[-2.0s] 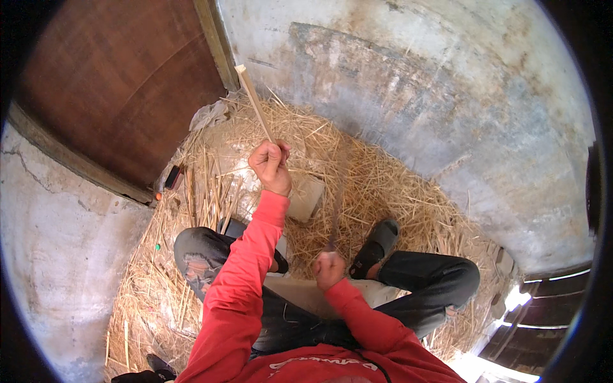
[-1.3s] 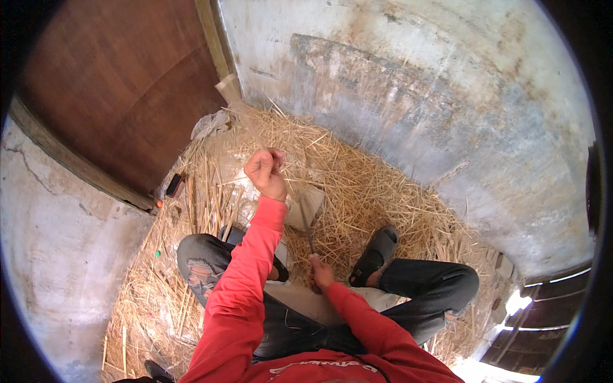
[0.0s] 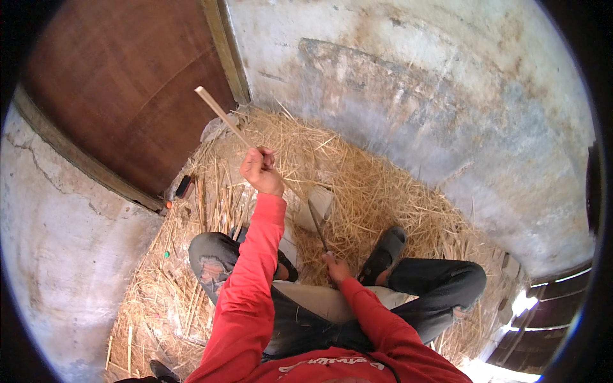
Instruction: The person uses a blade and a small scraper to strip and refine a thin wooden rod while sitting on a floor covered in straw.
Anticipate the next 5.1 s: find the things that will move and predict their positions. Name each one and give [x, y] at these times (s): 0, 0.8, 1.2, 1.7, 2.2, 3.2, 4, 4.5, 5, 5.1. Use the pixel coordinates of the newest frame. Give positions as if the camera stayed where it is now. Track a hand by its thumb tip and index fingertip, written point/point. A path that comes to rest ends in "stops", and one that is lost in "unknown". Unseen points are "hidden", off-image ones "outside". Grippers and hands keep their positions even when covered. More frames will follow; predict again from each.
thin wooden rod: [266, 163] [270, 167] [270, 167] [274, 163] [256, 166] [273, 172] [288, 167] stops
machete: [318, 230] [455, 154] [467, 157] [472, 153] [460, 151] [328, 193] [333, 217] [347, 201] [355, 199] [322, 248]
left hand: [242, 149]/[266, 154] [156, 171]/[171, 167] [151, 175]/[166, 171] [143, 177]/[157, 175] [129, 185]/[144, 184] [254, 160]/[277, 169] [271, 152]/[291, 161] stops
right hand: [325, 257]/[328, 266] [416, 165]/[418, 176] [425, 166]/[429, 177] [430, 167]/[435, 178] [418, 175]/[426, 184] [337, 239]/[332, 252] [330, 259]/[326, 270] [338, 260]/[332, 270] [344, 252]/[335, 264] [335, 259]/[332, 271]

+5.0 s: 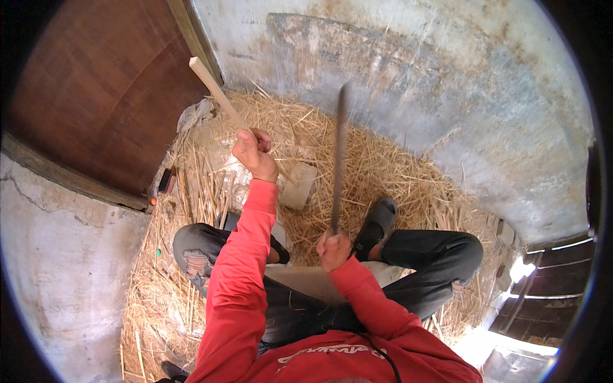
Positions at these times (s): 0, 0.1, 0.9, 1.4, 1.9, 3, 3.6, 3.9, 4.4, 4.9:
thin wooden rod: [261, 146] [262, 144] [255, 150] [254, 151] [256, 148] [246, 155] [256, 150] [254, 148] [257, 143] [255, 148]
machete: [338, 172] [310, 226] [339, 165] [337, 172] [317, 186] [314, 195] [305, 186] [308, 217] [312, 215] [312, 185]
left hand: [237, 132]/[264, 140] [238, 132]/[264, 140] [228, 140]/[259, 148] [225, 141]/[255, 144] [235, 137]/[260, 142] [219, 144]/[250, 145] [236, 139]/[264, 142] [233, 138]/[261, 142] [243, 130]/[263, 137] [231, 136]/[257, 146]
right hand: [332, 230]/[324, 242] [325, 237]/[323, 249] [341, 211]/[334, 228] [341, 214]/[333, 234] [323, 222]/[320, 239] [323, 224]/[321, 240] [316, 228]/[316, 243] [315, 236]/[315, 248] [318, 234]/[318, 248] [319, 228]/[318, 243]

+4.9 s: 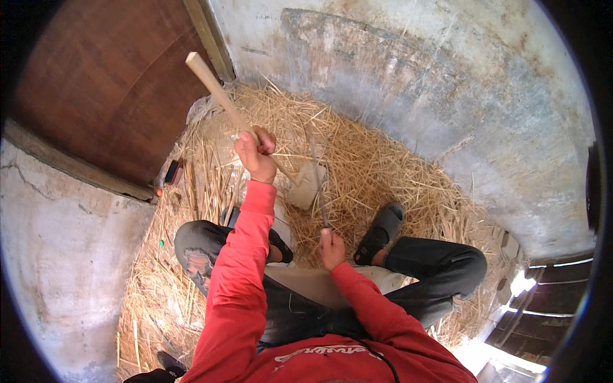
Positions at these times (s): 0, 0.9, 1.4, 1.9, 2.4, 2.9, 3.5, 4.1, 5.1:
thin wooden rod: [262, 147] [263, 147] [248, 149] [272, 154] [355, 161] [345, 128] [248, 120] [253, 141] [278, 135]
machete: [319, 187] [321, 181] [342, 190] [442, 165] [500, 196] [510, 155] [337, 168] [310, 185] [382, 167]
left hand: [238, 134]/[264, 146] [238, 130]/[265, 150] [213, 134]/[243, 148] [162, 145]/[192, 154] [232, 120]/[218, 112] [330, 147]/[332, 125] [251, 115]/[248, 106] [220, 120]/[244, 113] [250, 113]/[265, 111]
right hand: [324, 230]/[322, 245] [324, 233]/[317, 246] [334, 224]/[332, 235] [401, 170]/[402, 177] [436, 176]/[446, 189] [411, 181]/[429, 192] [338, 232]/[338, 227] [322, 249]/[322, 256] [356, 252]/[346, 264]

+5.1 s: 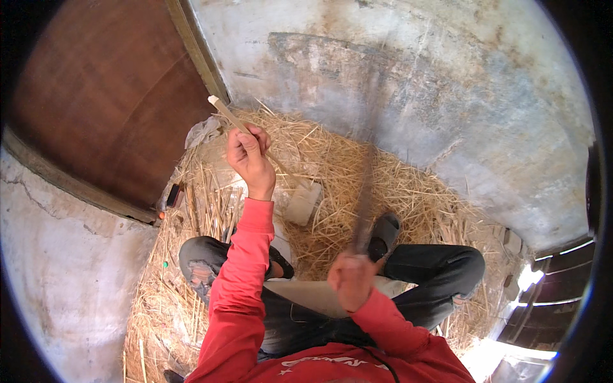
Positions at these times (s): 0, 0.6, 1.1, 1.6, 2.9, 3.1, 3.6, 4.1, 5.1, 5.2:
thin wooden rod: [267, 154] [266, 166] [266, 168] [267, 171] [264, 170] [271, 175] [270, 177] [278, 174] [266, 176] [265, 174]
machete: [367, 177] [366, 156] [408, 137] [383, 154] [411, 156] [310, 244] [350, 177] [335, 223] [308, 221] [303, 225]
left hand: [241, 136]/[255, 134] [252, 147]/[264, 144] [233, 144]/[253, 140] [246, 150]/[260, 153] [232, 149]/[248, 150] [249, 151]/[261, 151] [243, 151]/[255, 154] [258, 152]/[272, 152] [233, 146]/[250, 148] [232, 146]/[249, 148]
right hand: [347, 258]/[340, 271] [351, 262]/[337, 274] [372, 245]/[351, 259] [378, 238]/[355, 258] [360, 250]/[339, 261] [323, 267]/[320, 284] [350, 249]/[340, 263] [341, 254]/[333, 270] [316, 250]/[317, 264] [311, 253]/[312, 264]

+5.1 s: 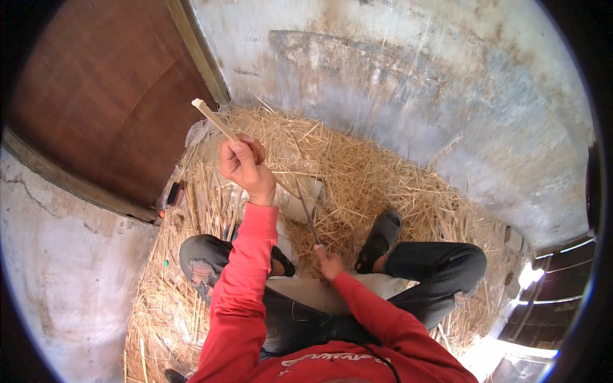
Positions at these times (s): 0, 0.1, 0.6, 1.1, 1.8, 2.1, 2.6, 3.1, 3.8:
thin wooden rod: [268, 172] [268, 170] [261, 167] [256, 167] [259, 165] [251, 167] [247, 165] [242, 154] [227, 131]
machete: [308, 218] [304, 223] [308, 230] [310, 221] [283, 191] [312, 220] [317, 230] [383, 209] [458, 287]
left hand: [235, 142]/[251, 144] [234, 141]/[250, 144] [229, 136]/[242, 141] [213, 140]/[236, 142] [217, 142]/[246, 154] [206, 143]/[235, 155] [201, 144]/[230, 152] [216, 134]/[233, 128] [241, 135]/[242, 127]
right hand: [317, 248]/[318, 262] [312, 250]/[313, 262] [317, 257]/[321, 272] [316, 253]/[320, 268] [303, 242]/[309, 260] [320, 245]/[326, 260] [318, 250]/[319, 264] [390, 238]/[389, 240] [448, 300]/[460, 300]

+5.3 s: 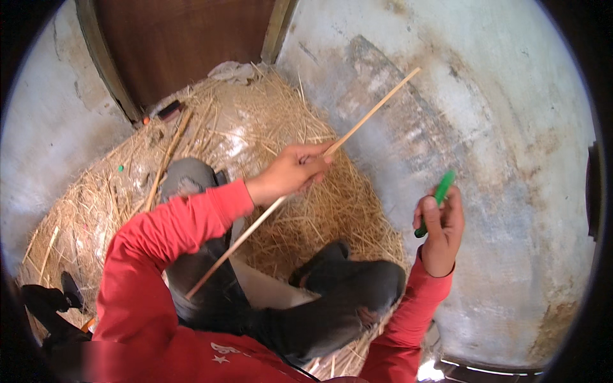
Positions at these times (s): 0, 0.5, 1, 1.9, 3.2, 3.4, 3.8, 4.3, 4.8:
thin wooden rod: [314, 167] [298, 162] [299, 187] [307, 176] [304, 173] [309, 166] [301, 169] [293, 213] [306, 209]
small green scraper knife: [437, 199] [318, 169] [367, 167] [362, 180] [362, 179] [322, 186] [314, 183] [409, 161] [412, 165]
left hand: [329, 162]/[335, 145] [304, 168]/[309, 155] [294, 198]/[301, 182] [307, 181]/[318, 171] [297, 182]/[310, 170] [300, 176]/[313, 167] [294, 180]/[304, 169] [291, 219]/[305, 207] [300, 223]/[314, 215]
right hand: [426, 200]/[428, 198] [312, 174]/[320, 182] [361, 167]/[362, 181] [358, 178]/[359, 190] [357, 180]/[361, 187] [318, 192]/[328, 197] [315, 184]/[326, 191] [400, 157]/[395, 174] [419, 167]/[414, 178]

